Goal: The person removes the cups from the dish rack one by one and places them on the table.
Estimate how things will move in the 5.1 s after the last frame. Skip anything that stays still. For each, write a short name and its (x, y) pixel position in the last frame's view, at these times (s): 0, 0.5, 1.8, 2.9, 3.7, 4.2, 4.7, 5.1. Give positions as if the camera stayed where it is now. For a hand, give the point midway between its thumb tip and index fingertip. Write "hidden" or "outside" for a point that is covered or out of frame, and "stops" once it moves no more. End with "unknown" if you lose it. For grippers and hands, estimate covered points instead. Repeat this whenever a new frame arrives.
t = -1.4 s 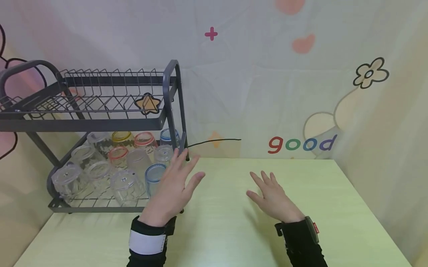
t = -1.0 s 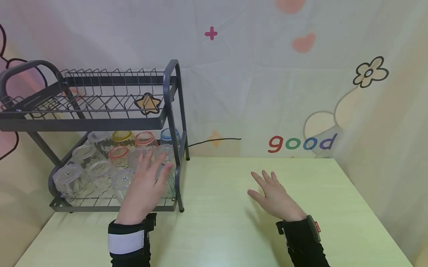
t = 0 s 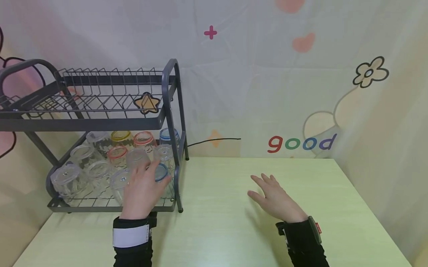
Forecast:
blue-tinted glass cup: (161, 179) (160, 179) (168, 179) (191, 172) (222, 179) (227, 179) (230, 177) (231, 181)
left hand: (171, 166) (174, 168) (175, 161) (193, 159) (216, 165) (218, 165) (222, 167) (223, 170)
right hand: (250, 181) (251, 181) (241, 179) (239, 180) (244, 172) (244, 168) stops

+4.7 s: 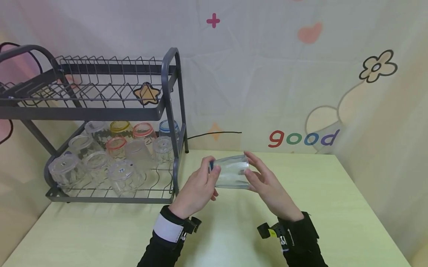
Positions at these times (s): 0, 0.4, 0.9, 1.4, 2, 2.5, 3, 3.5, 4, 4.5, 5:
blue-tinted glass cup: (231, 172) (232, 176) (230, 177) (224, 170) (223, 159) (211, 155) (204, 153) (209, 154) stops
left hand: (223, 162) (224, 165) (222, 163) (213, 165) (172, 176) (139, 165) (147, 162) (146, 162) (146, 165) (147, 166) (142, 164)
right hand: (246, 160) (245, 162) (241, 163) (234, 157) (225, 149) (210, 147) (204, 141) (207, 142) (206, 143) (206, 135) (226, 136)

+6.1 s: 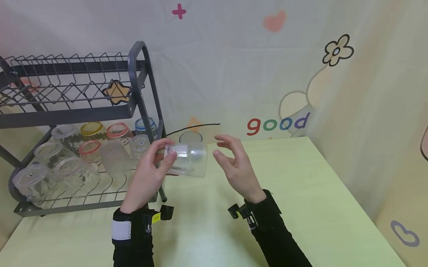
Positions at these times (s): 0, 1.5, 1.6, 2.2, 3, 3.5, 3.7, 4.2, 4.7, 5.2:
clear faceted glass cup: (186, 159) (216, 153) (218, 152) (216, 147) (220, 143) (218, 137) (216, 138) (214, 143) stops
left hand: (181, 148) (185, 149) (174, 147) (149, 141) (156, 141) (159, 143) (158, 142) (158, 142) (156, 139) (152, 137)
right hand: (218, 144) (227, 142) (229, 141) (222, 138) (216, 139) (214, 134) (211, 133) (210, 138) stops

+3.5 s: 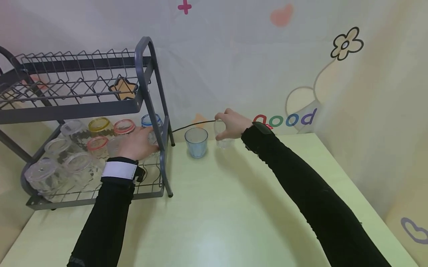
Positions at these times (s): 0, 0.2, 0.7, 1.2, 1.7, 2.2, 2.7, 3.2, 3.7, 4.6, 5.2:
clear faceted glass cup: (224, 133) (222, 134) (220, 139) stops
clear faceted glass cup: (153, 142) (153, 142) (152, 142) (150, 142) (147, 144) (147, 145) (145, 150) (149, 163) (151, 165) (178, 162) (205, 160)
left hand: (164, 139) (164, 139) (164, 139) (162, 136) (158, 134) (155, 132) (150, 132) (145, 138) (144, 142) (169, 147) (194, 147)
right hand: (219, 130) (217, 130) (215, 134) (213, 136) (213, 136) (213, 130) (227, 122) (227, 139) (223, 157) (217, 163) (219, 155)

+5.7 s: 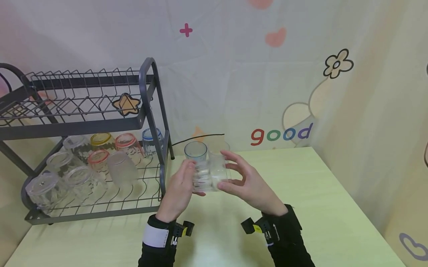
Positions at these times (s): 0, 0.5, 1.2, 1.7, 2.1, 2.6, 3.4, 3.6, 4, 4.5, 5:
clear faceted glass cup: (210, 174) (214, 176) (216, 177) (236, 167) (243, 161) (242, 154) (236, 154) stops
tall frosted textured glass: (122, 170) (122, 170) (122, 170) (122, 170) (122, 170) (122, 170) (125, 170) (125, 170) (126, 168) (124, 167) (132, 175)
left hand: (203, 162) (209, 167) (201, 177) (173, 173) (144, 159) (134, 154) (140, 156) (140, 157) (138, 154) (131, 153) (130, 162)
right hand: (222, 166) (224, 167) (223, 169) (239, 159) (242, 154) (239, 147) (234, 147) (233, 148) (232, 148) (235, 147) (245, 160)

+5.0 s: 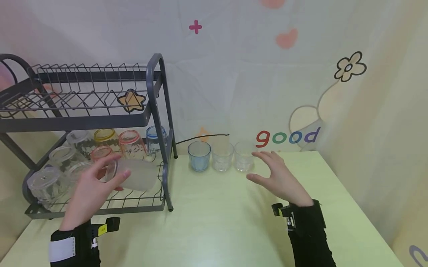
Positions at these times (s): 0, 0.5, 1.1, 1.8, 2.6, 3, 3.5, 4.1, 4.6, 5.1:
tall frosted textured glass: (135, 174) (158, 178) (195, 171) (217, 166) (230, 167) (244, 164) (265, 165) (272, 154) (268, 154) hidden
left hand: (133, 160) (156, 163) (188, 158) (206, 154) (221, 160) (227, 167) (223, 174) (147, 158) (97, 153) (103, 157)
right hand: (250, 162) (259, 162) (239, 166) (232, 160) (240, 158) (252, 155) (266, 154) (266, 147) (263, 147) unknown

